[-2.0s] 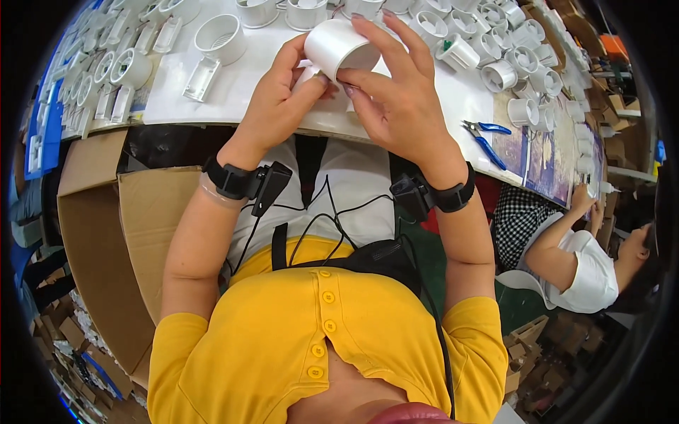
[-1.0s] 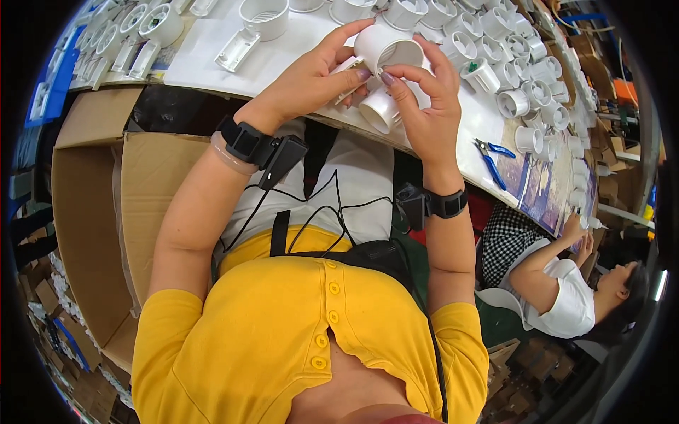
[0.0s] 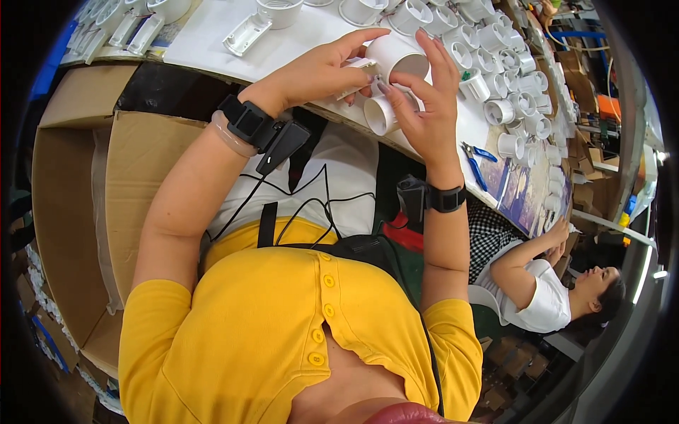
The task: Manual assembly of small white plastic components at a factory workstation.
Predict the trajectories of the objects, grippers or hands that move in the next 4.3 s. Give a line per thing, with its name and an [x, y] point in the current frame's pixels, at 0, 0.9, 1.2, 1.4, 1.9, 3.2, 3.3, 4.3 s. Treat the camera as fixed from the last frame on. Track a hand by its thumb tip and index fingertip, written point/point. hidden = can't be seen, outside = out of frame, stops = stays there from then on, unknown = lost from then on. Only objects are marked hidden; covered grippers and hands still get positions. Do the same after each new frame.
white cylindrical housing with handle: [396, 61] [390, 54] [386, 50] [384, 56] [384, 76] [377, 66] [377, 54] [383, 44]
white round insert with circuit board and wires: [385, 112] [385, 112] [389, 103] [428, 103] [435, 89] [422, 76] [417, 77] [393, 92]
left hand: [374, 75]/[387, 39] [372, 69]/[382, 30] [367, 63]/[376, 20] [372, 75]/[373, 31] [373, 79]/[369, 65] [370, 88]/[362, 48] [371, 87]/[363, 53] [365, 67]/[369, 19]
right hand: [389, 89]/[390, 80] [390, 93]/[411, 69] [373, 102]/[396, 71] [401, 102]/[430, 72] [413, 95]/[419, 54] [406, 91]/[395, 59] [399, 93]/[393, 61] [396, 79]/[401, 67]

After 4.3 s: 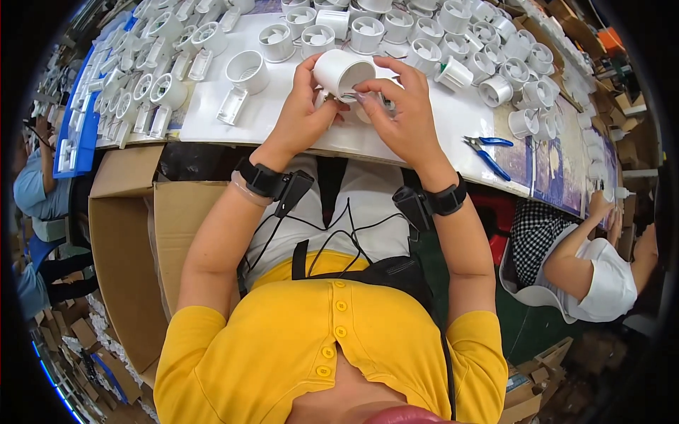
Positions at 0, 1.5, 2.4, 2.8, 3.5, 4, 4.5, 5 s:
white cylindrical housing with handle: [343, 74] [348, 78] [347, 76] [344, 83] [340, 83] [343, 101] stops
white round insert with circuit board and wires: [367, 109] [367, 109] [373, 109] [379, 104] [366, 86] [352, 91] stops
left hand: [338, 101]/[325, 57] [339, 98]/[340, 65] [339, 97]/[338, 64] [343, 104]/[339, 74] [353, 114]/[321, 70] [349, 124]/[336, 98] [333, 115]/[321, 103] [329, 116]/[326, 109]
right hand: [365, 101]/[364, 88] [356, 106]/[349, 92] [364, 117]/[366, 85] [381, 118]/[360, 84] [364, 102]/[347, 67] [356, 106]/[328, 74] [355, 103]/[326, 74] [363, 105]/[325, 79]

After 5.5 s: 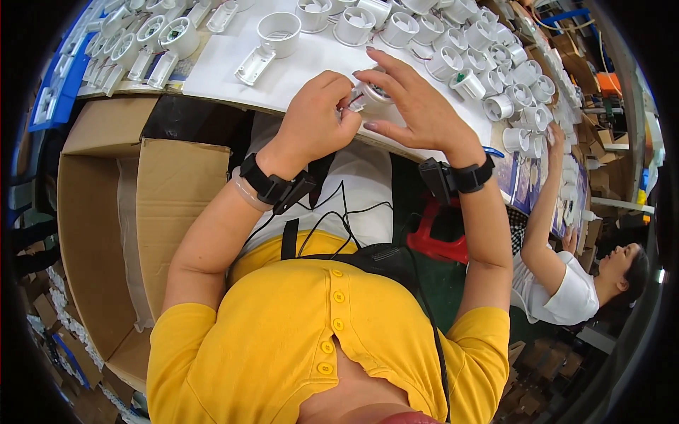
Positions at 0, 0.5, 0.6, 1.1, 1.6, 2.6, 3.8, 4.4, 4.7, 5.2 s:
white cylindrical housing with handle: [368, 100] [383, 126] [379, 132] [370, 138] [361, 136] [346, 107] [348, 123] [348, 128] [350, 136] [341, 131]
white round insert with circuit board and wires: [379, 90] [405, 106] [398, 112] hidden hidden [347, 81] hidden hidden hidden hidden
left hand: [349, 109]/[343, 104] [324, 45]/[355, 66] [359, 74]/[386, 93] [353, 84]/[381, 105] [352, 84]/[371, 83] [345, 90]/[344, 66] [356, 147]/[364, 98] [356, 149]/[361, 99] [366, 158]/[366, 106] [366, 151]/[367, 104]
right hand: [382, 107]/[361, 77] [403, 145]/[385, 87] [397, 147]/[376, 91] [388, 113]/[359, 90] [379, 107]/[351, 88] [368, 114]/[365, 117] [390, 98]/[380, 95] [378, 122]/[379, 105] [383, 102]/[383, 98] [381, 110]/[377, 96]

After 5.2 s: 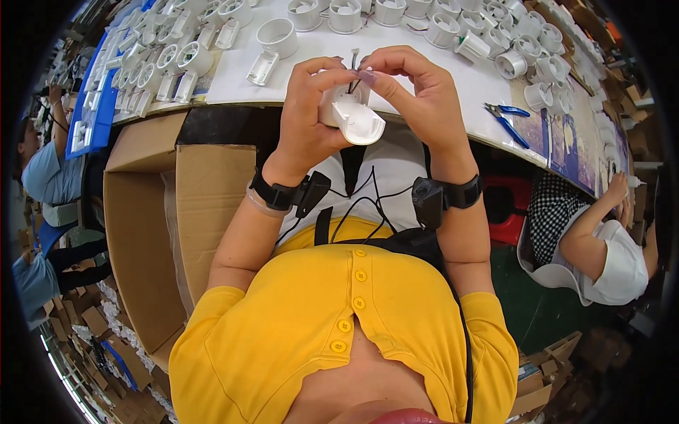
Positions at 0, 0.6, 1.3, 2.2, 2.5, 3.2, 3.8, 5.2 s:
white cylindrical housing with handle: [343, 106] [356, 112] [353, 119] [362, 125] [363, 130] [347, 113] [356, 121] [348, 96]
left hand: [374, 123]/[356, 75] [391, 134]/[363, 78] [382, 137]/[357, 90] [378, 151]/[368, 98] [385, 148]/[364, 102] [374, 132]/[339, 86] [375, 141]/[355, 95] [348, 88]/[338, 56]
right hand: [372, 79]/[367, 68] [370, 73]/[374, 65] [361, 83]/[363, 77] [378, 89]/[358, 90] [370, 88]/[364, 85] [375, 79]/[348, 74] [359, 88]/[358, 86] [381, 80]/[365, 63]

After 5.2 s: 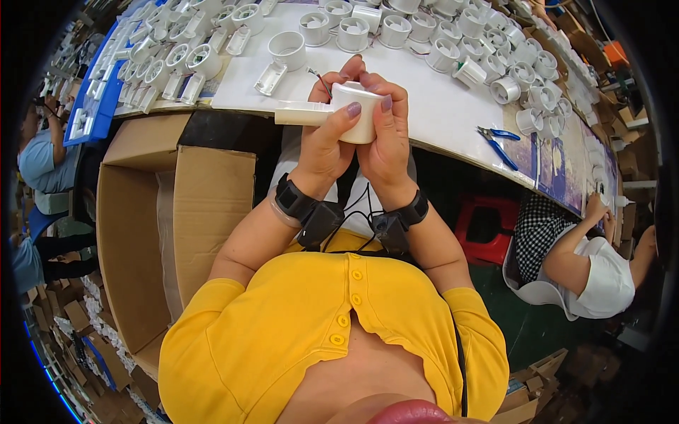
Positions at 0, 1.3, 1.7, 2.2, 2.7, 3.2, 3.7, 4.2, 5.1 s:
white cylindrical housing with handle: [352, 113] [363, 107] [380, 98] [394, 105] [391, 118] [397, 107] [374, 110] [381, 108] [375, 107]
left hand: [354, 107]/[345, 75] [375, 113]/[358, 77] [362, 98]/[354, 58] [371, 86]/[380, 67] [366, 99]/[379, 88] [403, 129]/[374, 74] [363, 115]/[352, 71] [378, 108]/[368, 71] [377, 118]/[360, 58]
right hand: [385, 101]/[371, 84] [395, 74]/[366, 72] [415, 82]/[389, 70] [431, 85]/[404, 76] [423, 103]/[396, 93] [451, 101]/[419, 80] [386, 115]/[384, 67] [397, 103]/[395, 74] [376, 101]/[385, 75]

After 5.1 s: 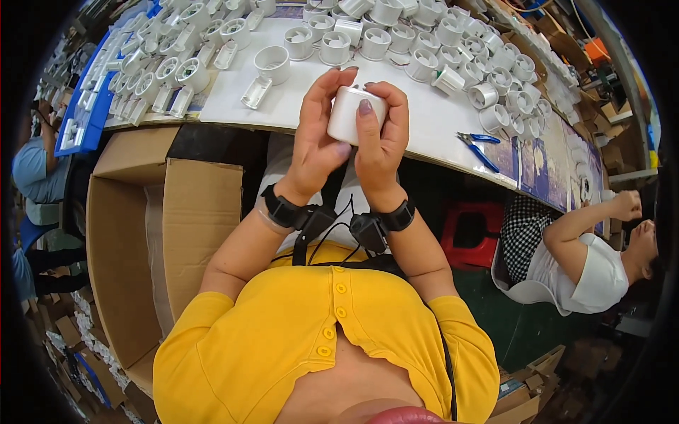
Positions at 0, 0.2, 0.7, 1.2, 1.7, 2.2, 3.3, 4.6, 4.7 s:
white cylindrical housing with handle: [356, 116] [361, 118] [357, 103] [357, 110] [358, 106] [357, 134] [371, 119] [370, 138] [369, 133]
white round insert with circuit board and wires: hidden hidden hidden hidden hidden hidden [385, 116] [384, 137] [385, 135]
left hand: [358, 126]/[342, 69] [331, 98]/[347, 78] [335, 98]/[342, 76] [347, 107]/[349, 64] [376, 111]/[356, 72] [382, 148]/[369, 114] [368, 156]/[368, 109] [357, 158]/[349, 130] [351, 157]/[345, 130]
right hand: [357, 110]/[366, 86] [374, 109]/[374, 90] [365, 102]/[364, 80] [389, 102]/[377, 75] [394, 97]/[383, 82] [370, 122]/[358, 91] [371, 126]/[384, 93] [362, 137]/[359, 118] [368, 135]/[364, 117]

